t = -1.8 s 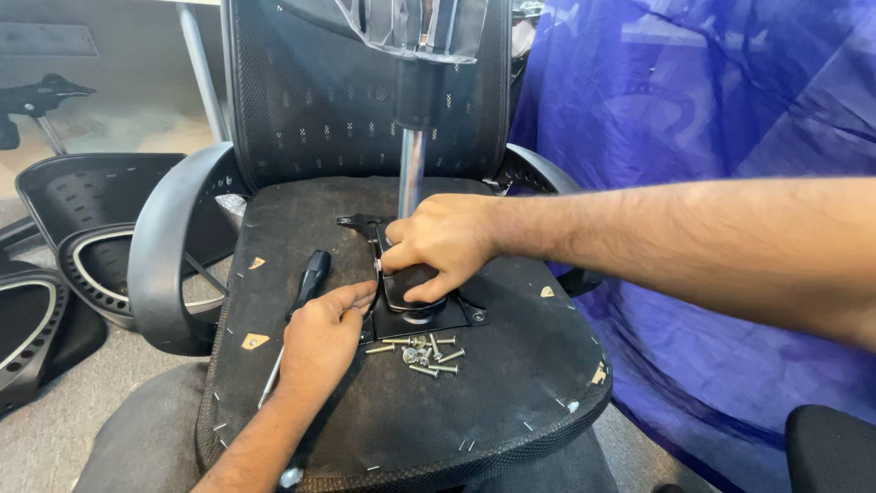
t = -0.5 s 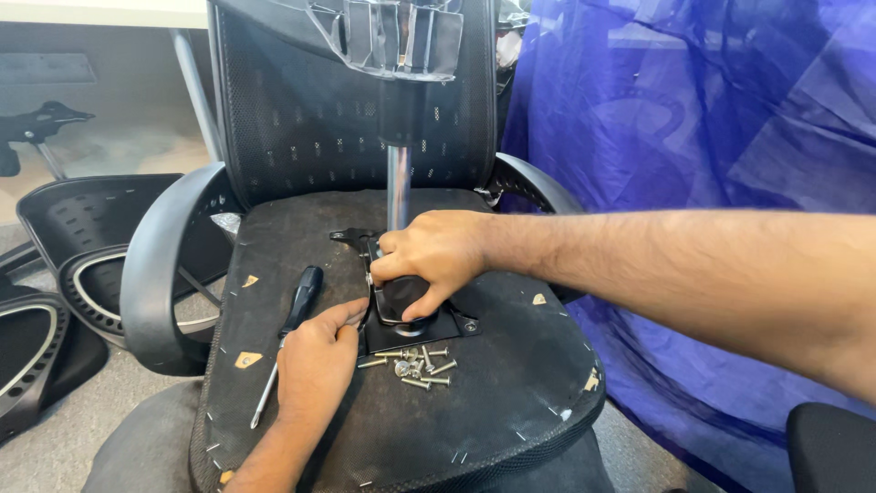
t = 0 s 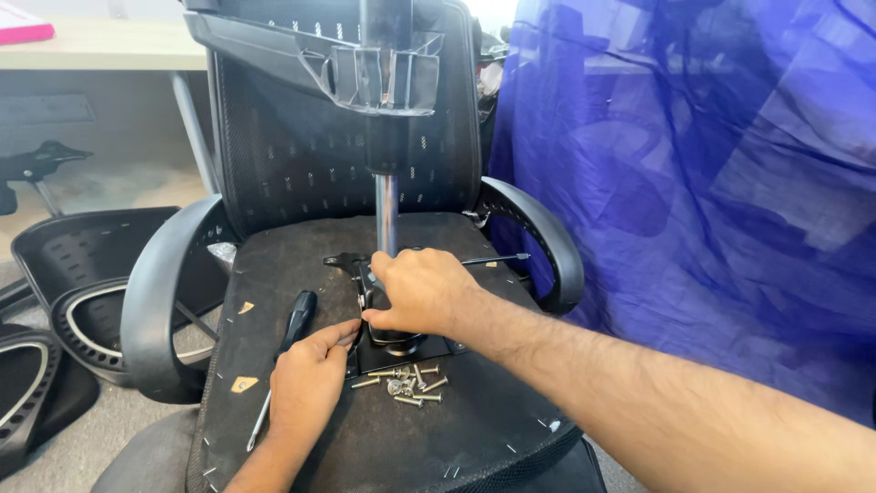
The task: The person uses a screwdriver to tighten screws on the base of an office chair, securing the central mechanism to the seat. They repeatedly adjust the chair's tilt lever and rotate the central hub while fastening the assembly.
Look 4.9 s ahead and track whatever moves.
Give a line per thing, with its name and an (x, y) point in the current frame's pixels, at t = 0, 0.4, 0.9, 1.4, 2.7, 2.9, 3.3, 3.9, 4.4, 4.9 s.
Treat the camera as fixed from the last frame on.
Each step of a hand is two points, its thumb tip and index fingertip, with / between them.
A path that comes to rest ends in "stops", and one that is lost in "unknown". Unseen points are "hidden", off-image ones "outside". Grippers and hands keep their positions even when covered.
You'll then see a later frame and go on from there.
black chair tilt mechanism with gas lift column: (393, 312) (402, 296) stops
left hand: (338, 344)/(353, 321) (334, 369)/(341, 331) (355, 348)/(356, 327) (357, 336)/(358, 318) (355, 335)/(356, 319) (338, 326)/(351, 307) (335, 333)/(345, 313) (341, 340)/(352, 323) (339, 336)/(349, 316) (331, 333)/(348, 315)
right hand: (369, 318)/(393, 277) (450, 275)/(455, 267) (456, 331)/(457, 328) (453, 330)/(458, 328) (457, 325)/(454, 322) (458, 327)/(455, 323) (457, 326)/(455, 321) (457, 328)/(456, 324) (461, 317)/(457, 310) (416, 383)/(406, 373)

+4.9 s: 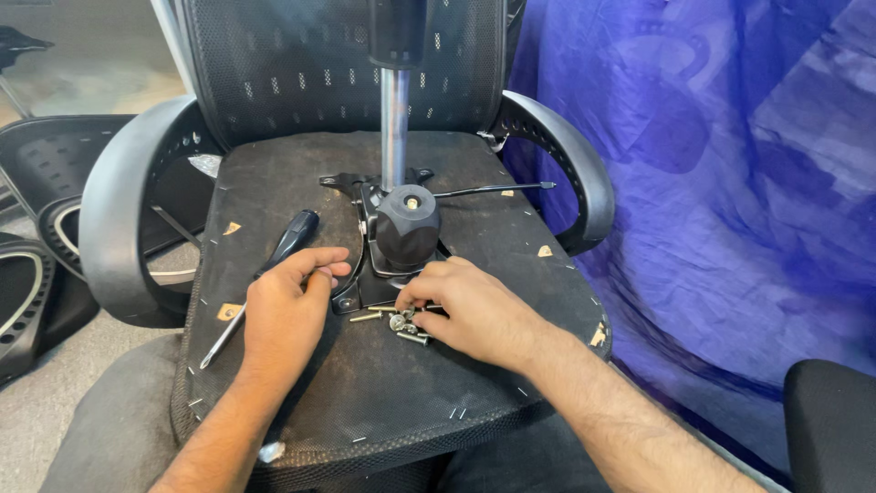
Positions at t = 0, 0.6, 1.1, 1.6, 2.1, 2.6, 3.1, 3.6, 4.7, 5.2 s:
black-handled screwdriver: (270, 266) (270, 266) (270, 266) (270, 266) (270, 266) (269, 265) (224, 264) (519, 171) (517, 198) (497, 197)
silver screw with washer: hidden hidden hidden (484, 273) (471, 274) stops
left hand: (322, 266)/(341, 247) (324, 271)/(343, 254) (327, 267)/(344, 252) (330, 268)/(347, 251) (332, 270)/(349, 255) (285, 276)/(271, 237) (232, 285)/(214, 255) (391, 238)/(385, 200) (318, 280)/(331, 266) (318, 278)/(333, 266)
right hand: (418, 321)/(407, 310) (408, 318)/(399, 314) (409, 310)/(402, 299) (489, 268)/(482, 258) (476, 276)/(474, 266) (490, 265)/(488, 248) (517, 210)/(502, 201) (542, 133)/(608, 31) (525, 181)/(552, 102) (512, 167)/(508, 100)

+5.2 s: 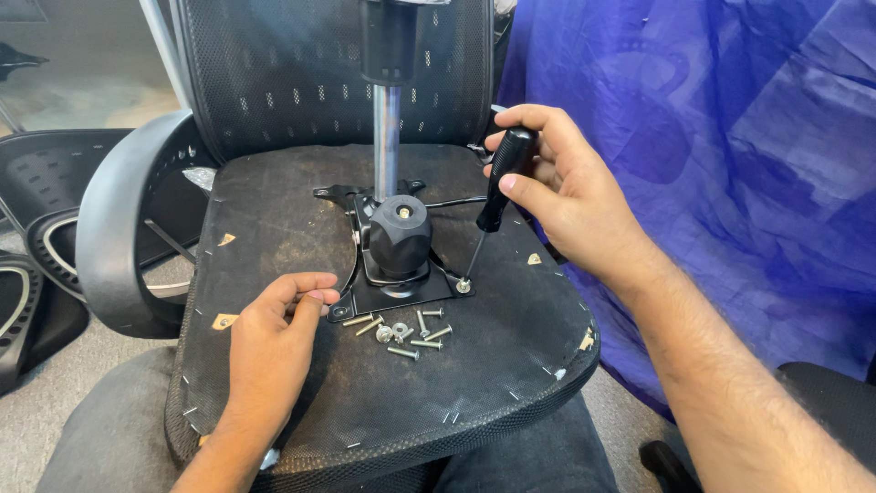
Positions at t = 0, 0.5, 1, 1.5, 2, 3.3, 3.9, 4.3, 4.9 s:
right hand: (507, 184)/(502, 122) (495, 143)/(490, 103) (491, 156)/(494, 119) (493, 125)/(482, 100) (487, 144)/(489, 118) (492, 143)/(485, 119) (493, 165)/(482, 106) (498, 168)/(485, 113) (490, 185)/(474, 128)

